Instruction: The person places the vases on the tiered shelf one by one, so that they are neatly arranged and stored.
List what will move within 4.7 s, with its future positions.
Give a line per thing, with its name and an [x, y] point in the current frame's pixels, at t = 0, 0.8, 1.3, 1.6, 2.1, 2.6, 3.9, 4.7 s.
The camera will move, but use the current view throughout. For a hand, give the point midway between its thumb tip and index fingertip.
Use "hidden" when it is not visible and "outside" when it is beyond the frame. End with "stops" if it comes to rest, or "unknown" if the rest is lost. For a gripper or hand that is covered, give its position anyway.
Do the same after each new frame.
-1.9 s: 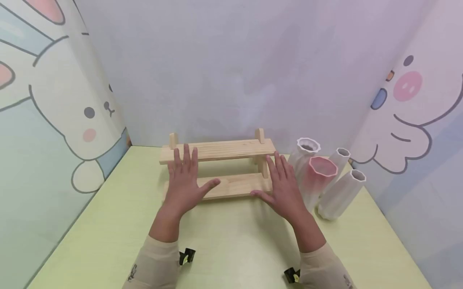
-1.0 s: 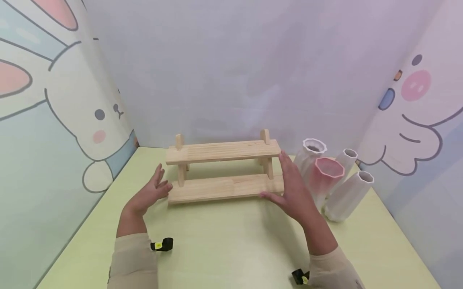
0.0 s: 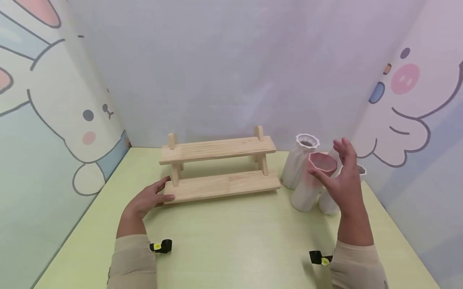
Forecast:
pink and white vase: [313, 182] [313, 182] [312, 182] [312, 182] [311, 181] [310, 181] [302, 180] [294, 182]

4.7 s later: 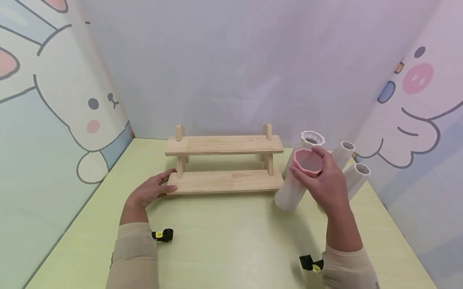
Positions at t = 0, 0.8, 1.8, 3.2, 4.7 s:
pink and white vase: [297, 180] [290, 181] [284, 181] [269, 172] [252, 167]
right hand: [305, 159] [298, 160] [292, 160] [274, 150] [255, 145]

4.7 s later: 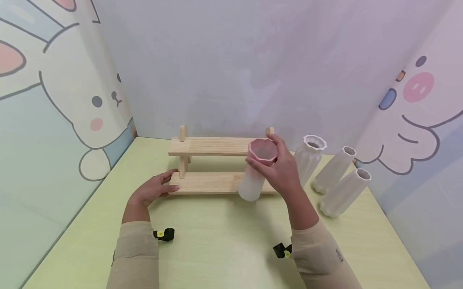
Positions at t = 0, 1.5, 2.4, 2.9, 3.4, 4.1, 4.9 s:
pink and white vase: [256, 169] [240, 166] [232, 163] [226, 162] [221, 161] [213, 160] [203, 159]
right hand: [259, 147] [240, 144] [230, 141] [223, 139] [217, 138] [208, 137] [195, 135]

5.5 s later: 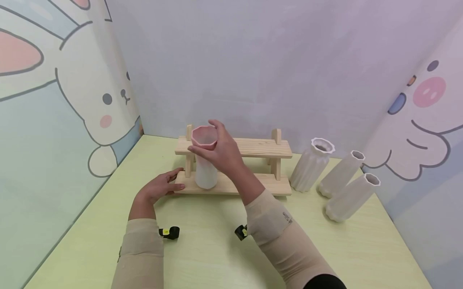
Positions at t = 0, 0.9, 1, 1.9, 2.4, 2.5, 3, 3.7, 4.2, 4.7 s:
right hand: [198, 133] [198, 136] [199, 136] [203, 136] [218, 142] [220, 145] [239, 151] [257, 155] [269, 153] [291, 148]

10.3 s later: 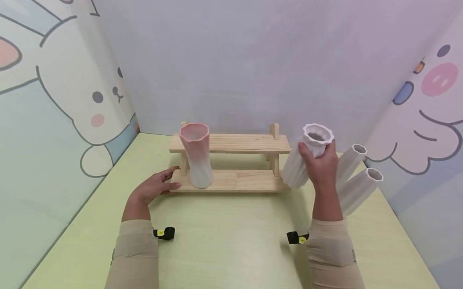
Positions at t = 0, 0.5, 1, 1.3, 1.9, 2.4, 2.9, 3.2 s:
white ribbed vase with flared rim: [305, 156] [299, 157] [292, 157] [287, 157] [282, 157] [275, 158] [270, 158] [269, 158]
right hand: [312, 139] [306, 139] [297, 140] [292, 141] [285, 141] [276, 142] [272, 142] [270, 142]

